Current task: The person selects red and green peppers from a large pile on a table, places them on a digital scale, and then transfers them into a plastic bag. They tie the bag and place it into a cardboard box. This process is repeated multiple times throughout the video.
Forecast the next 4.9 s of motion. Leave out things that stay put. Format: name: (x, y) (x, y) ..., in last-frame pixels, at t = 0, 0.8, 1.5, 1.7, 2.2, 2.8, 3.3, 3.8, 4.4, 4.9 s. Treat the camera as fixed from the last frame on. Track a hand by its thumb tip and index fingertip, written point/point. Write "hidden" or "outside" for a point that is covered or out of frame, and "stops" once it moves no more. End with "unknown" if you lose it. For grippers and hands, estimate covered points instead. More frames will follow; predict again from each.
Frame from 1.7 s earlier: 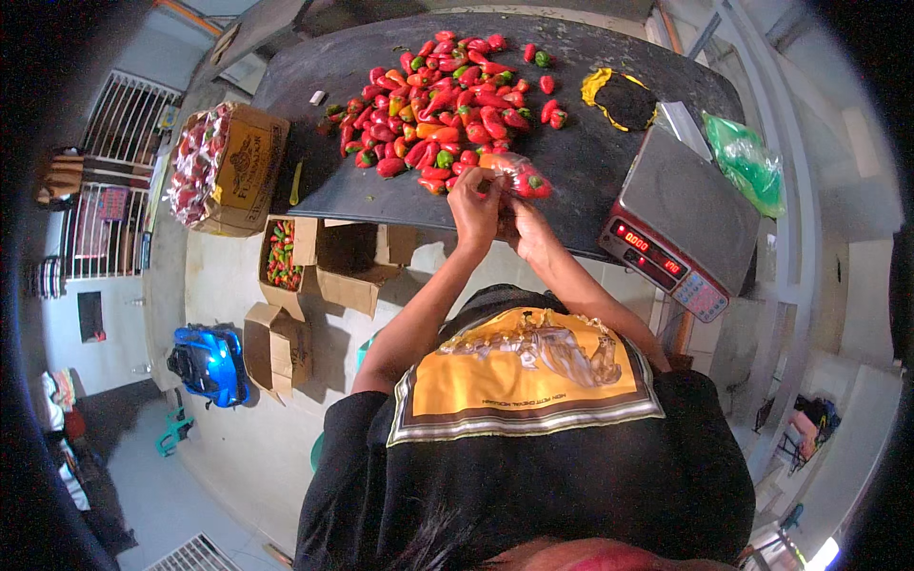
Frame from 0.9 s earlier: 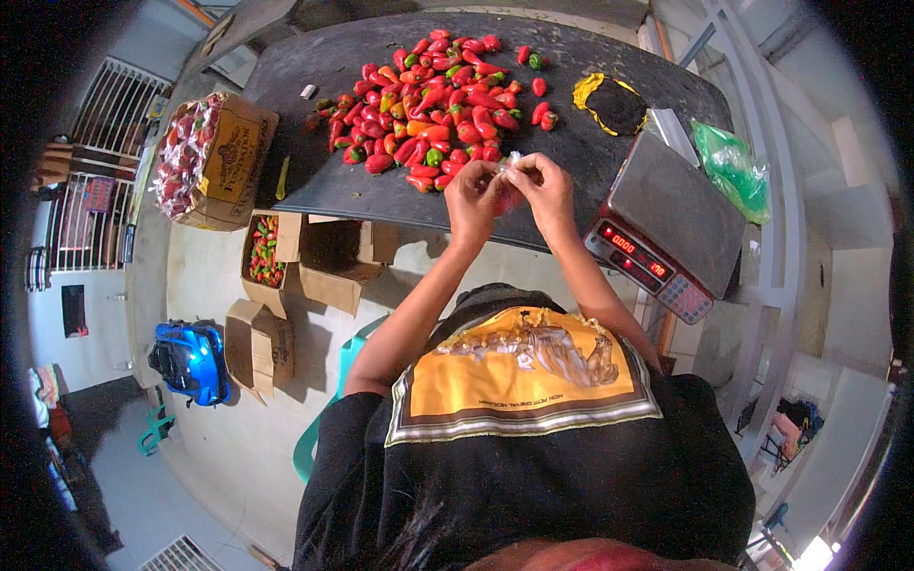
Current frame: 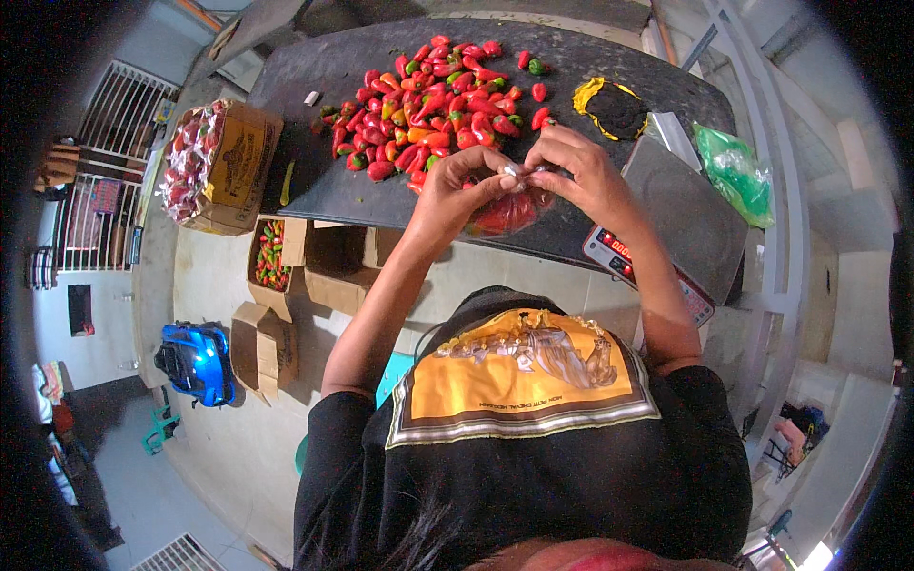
clear bag filled with peppers: (507, 207) (526, 168) (507, 181) (502, 181) (508, 143) (498, 151) (490, 126) (498, 213) (515, 221) (523, 224)
left hand: (514, 182)/(512, 179) (501, 176)/(494, 178) (496, 169)/(492, 167) (498, 169)/(495, 169) (485, 151)/(484, 153) (489, 146)/(489, 145) (489, 147)/(484, 122) (490, 189)/(487, 175) (511, 196)/(502, 193) (514, 194)/(506, 190)
right hand: (534, 177)/(538, 166) (504, 194)/(502, 188) (509, 160)/(510, 168) (505, 166)/(507, 162) (492, 169)/(495, 167) (497, 139)/(501, 143) (494, 128)/(492, 115) (505, 183)/(506, 182) (519, 192)/(522, 184) (526, 190)/(531, 176)

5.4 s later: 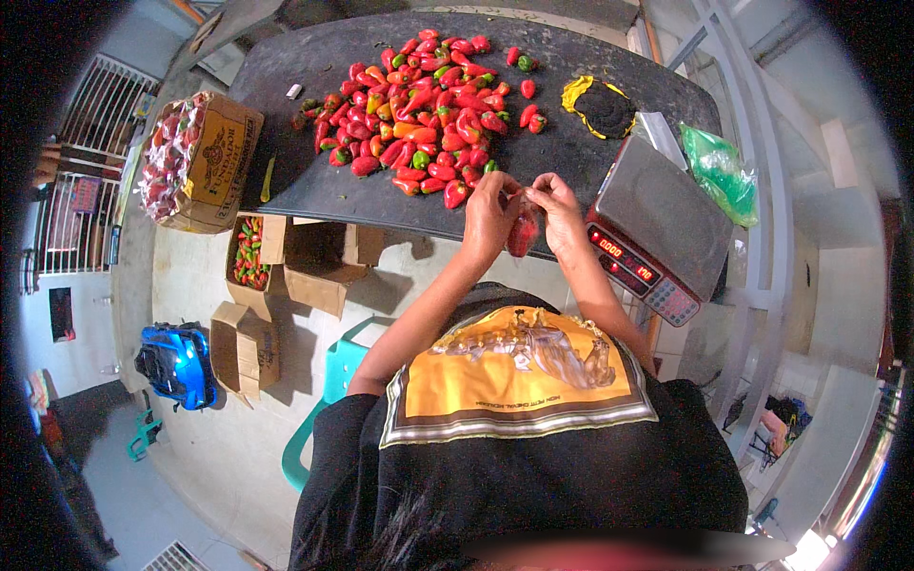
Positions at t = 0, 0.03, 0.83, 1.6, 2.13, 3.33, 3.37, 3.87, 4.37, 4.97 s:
clear bag filled with peppers: (521, 231) (522, 231) (553, 212) (458, 172) (340, 160) hidden hidden hidden hidden hidden
left hand: (522, 199)/(514, 191) (525, 201)/(516, 193) (550, 177)/(548, 175) (453, 145)/(447, 140) (321, 151)/(299, 136) (204, 174)/(198, 164) (215, 183)/(210, 173) (321, 234)/(323, 226) (434, 233)/(437, 225) (356, 149)/(356, 136)
right hand: (528, 190)/(536, 185) (530, 190)/(537, 185) (558, 187)/(554, 180) (469, 155)/(460, 144) (349, 135)/(345, 145) (482, 111)/(484, 98) (483, 111)/(486, 97) (518, 99)/(530, 98) (509, 139)/(506, 113) (539, 124)/(553, 115)

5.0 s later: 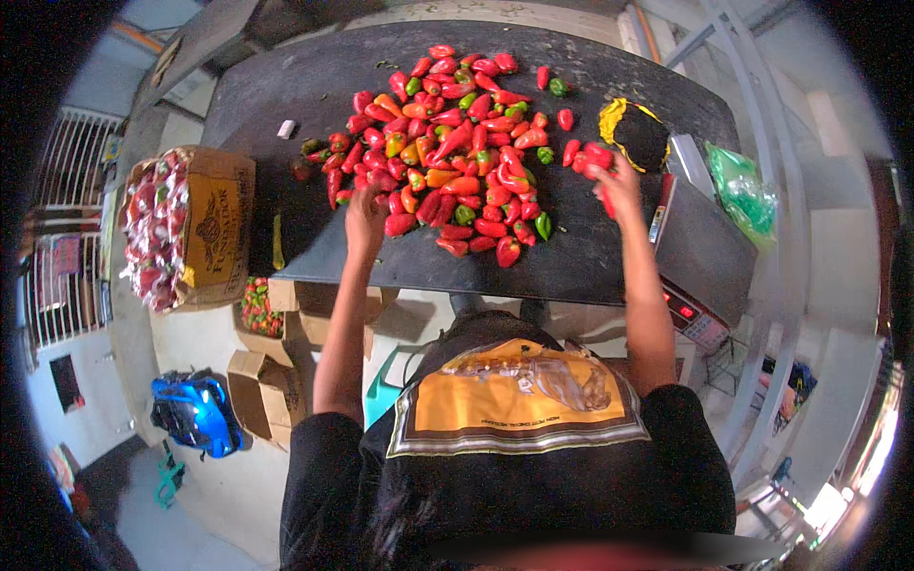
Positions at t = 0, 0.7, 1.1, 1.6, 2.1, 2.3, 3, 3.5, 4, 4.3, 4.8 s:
wide red pepper: (597, 156) (708, 244) (695, 252) stops
long red pepper: (606, 200) hidden hidden (717, 275) (729, 295) (727, 296) (720, 267) stops
yellow-orange pepper: hidden (385, 142) (397, 226) (595, 246) (727, 269) (719, 267) stops
left hand: (385, 200)/(383, 184) (398, 149)/(383, 134) (387, 211)/(393, 211) (588, 242)/(588, 230) (718, 273)/(710, 251) (711, 267)/(709, 243) (684, 251)/(684, 224) (523, 201)/(522, 172) (508, 178)/(514, 159) (471, 186)/(466, 167) (479, 221)/(457, 186)
right hand: (593, 169)/(601, 154) (706, 248)/(726, 241) (700, 252)/(715, 244) (725, 244)/(722, 242) (736, 273)/(729, 263) (731, 270)/(731, 261) (713, 260)/(724, 247) (730, 304)/(734, 297) (739, 323)/(742, 314) (639, 262)/(642, 249) (559, 211)/(560, 197)

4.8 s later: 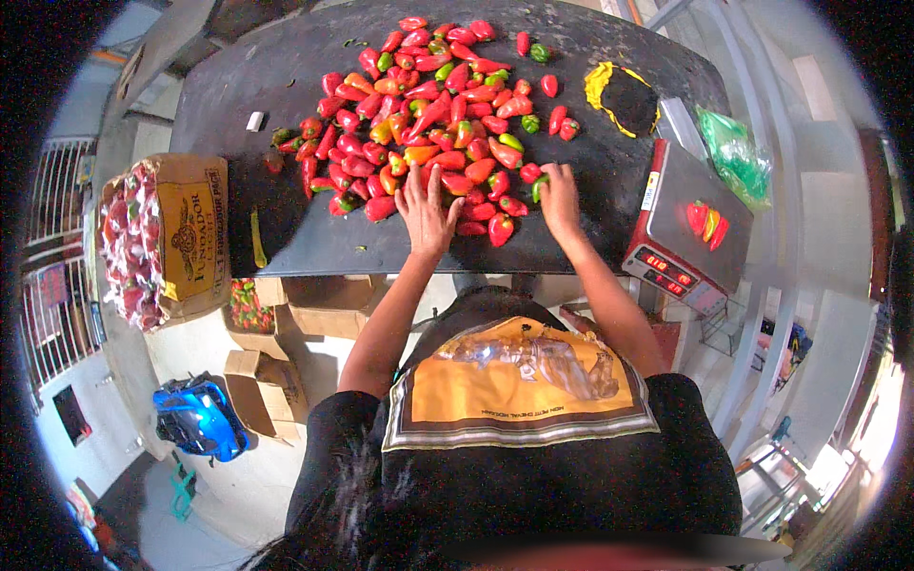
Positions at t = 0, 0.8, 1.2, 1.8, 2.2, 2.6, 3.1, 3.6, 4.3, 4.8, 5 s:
light green pepper: hidden hidden hidden (493, 95) (636, 174) (726, 226) (711, 214) (716, 212) (727, 224) stops
olive green pepper: (510, 141) (549, 136) (524, 176) hidden hidden hidden hidden hidden hidden hidden hidden
left hand: (462, 198)/(435, 165) (493, 172)/(476, 145) (439, 82)/(435, 81) (488, 112)/(473, 97) (566, 205)/(565, 193) (597, 236)/(597, 228) (595, 260)/(593, 252) (550, 279)/(548, 271) (558, 260)/(557, 255) (602, 253)/(598, 246) (602, 255)/(598, 248)
right hand: (545, 181)/(545, 166) (551, 126)/(553, 134) (521, 184)/(525, 168) (543, 150)/(542, 135) (630, 182)/(643, 174) (724, 227)/(732, 226) (717, 223)/(720, 216) (725, 226)/(730, 219) (720, 230)/(723, 223) (700, 233)/(721, 219) (706, 238)/(722, 225)

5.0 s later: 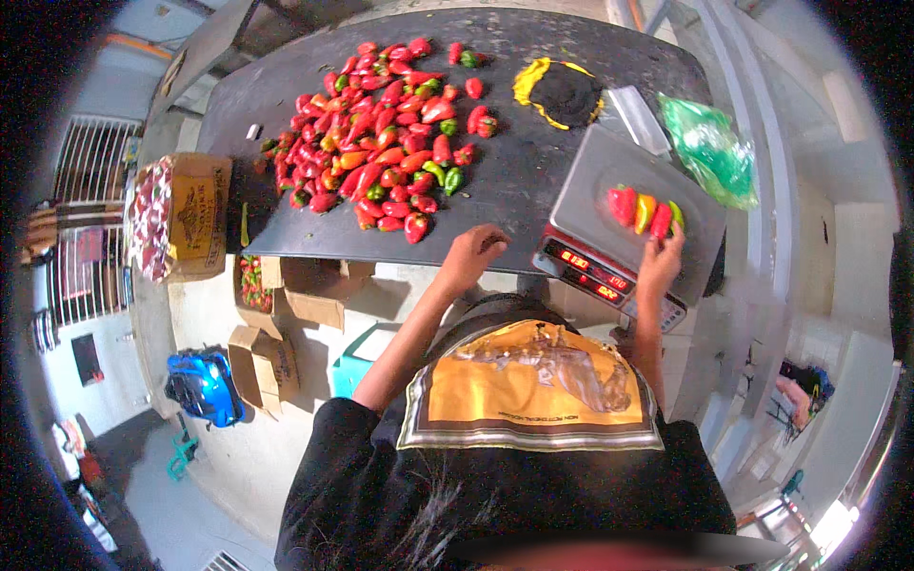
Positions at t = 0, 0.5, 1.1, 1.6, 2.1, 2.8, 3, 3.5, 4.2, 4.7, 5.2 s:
long red pepper: (660, 221) (669, 217) (442, 140) hidden hidden hidden hidden hidden hidden hidden hidden
left hand: (502, 247)/(502, 240) (453, 253)/(453, 247) (425, 243)/(424, 234) (394, 251)/(387, 246) (382, 224)/(367, 208) (422, 159)/(415, 143) (411, 151)/(403, 132) (397, 209)/(386, 189) (396, 262)/(391, 247) (415, 244)/(414, 235) (493, 225)/(494, 198)
right hand: (654, 235)/(676, 220) (672, 226)/(687, 219) (466, 141)/(468, 136) (373, 177)/(364, 174) (389, 216)/(384, 203) (662, 184)/(667, 164) (657, 189)/(658, 178) (663, 127)/(664, 124) (648, 125)/(647, 131) (689, 80)/(687, 82) (526, 198)/(522, 190)

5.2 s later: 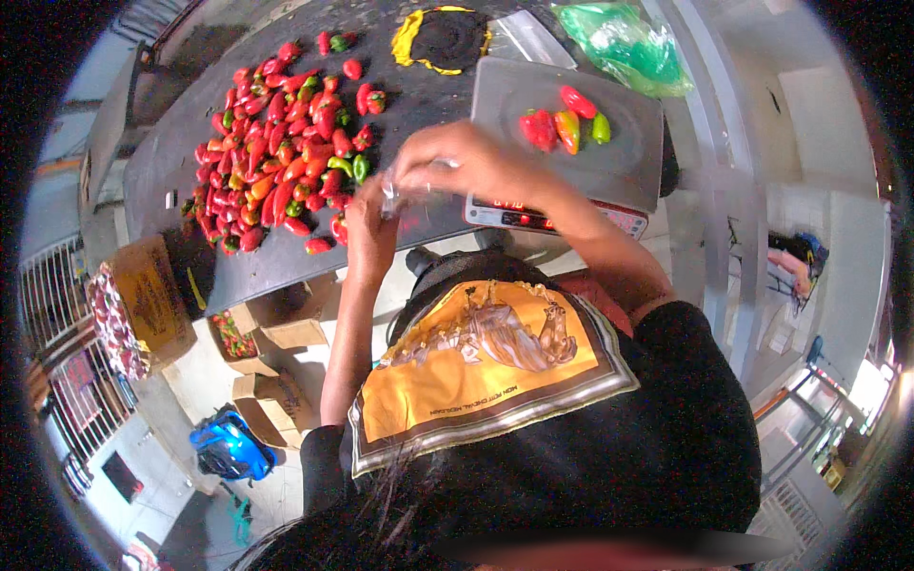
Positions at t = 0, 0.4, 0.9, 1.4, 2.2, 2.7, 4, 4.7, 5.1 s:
glossy red pepper: (577, 101) (595, 108) (617, 97) (318, 113) hidden hidden hidden hidden hidden
round red pepper: (340, 228) (340, 228) (340, 228) (340, 228) (349, 216) (371, 170) stops
empty clear plastic bag: (404, 193) (387, 281) (367, 244) (380, 261) (363, 247) (375, 227) (383, 273) (337, 295) (341, 310)
left hand: (406, 202)/(398, 174) (376, 286)/(372, 280) (354, 259)/(352, 242) (367, 272)/(367, 260) (362, 262)/(360, 253) (364, 225)/(370, 228) (376, 272)/(372, 274) (308, 326)/(320, 326) (310, 335)/(323, 343)
right hand: (419, 166)/(415, 159) (581, 97)/(582, 83) (613, 101)/(624, 88) (330, 115)/(325, 97) (355, 199)/(347, 192) (356, 210)/(355, 196) (391, 253)/(397, 245) (380, 253)/(371, 255) (356, 251)/(358, 260)

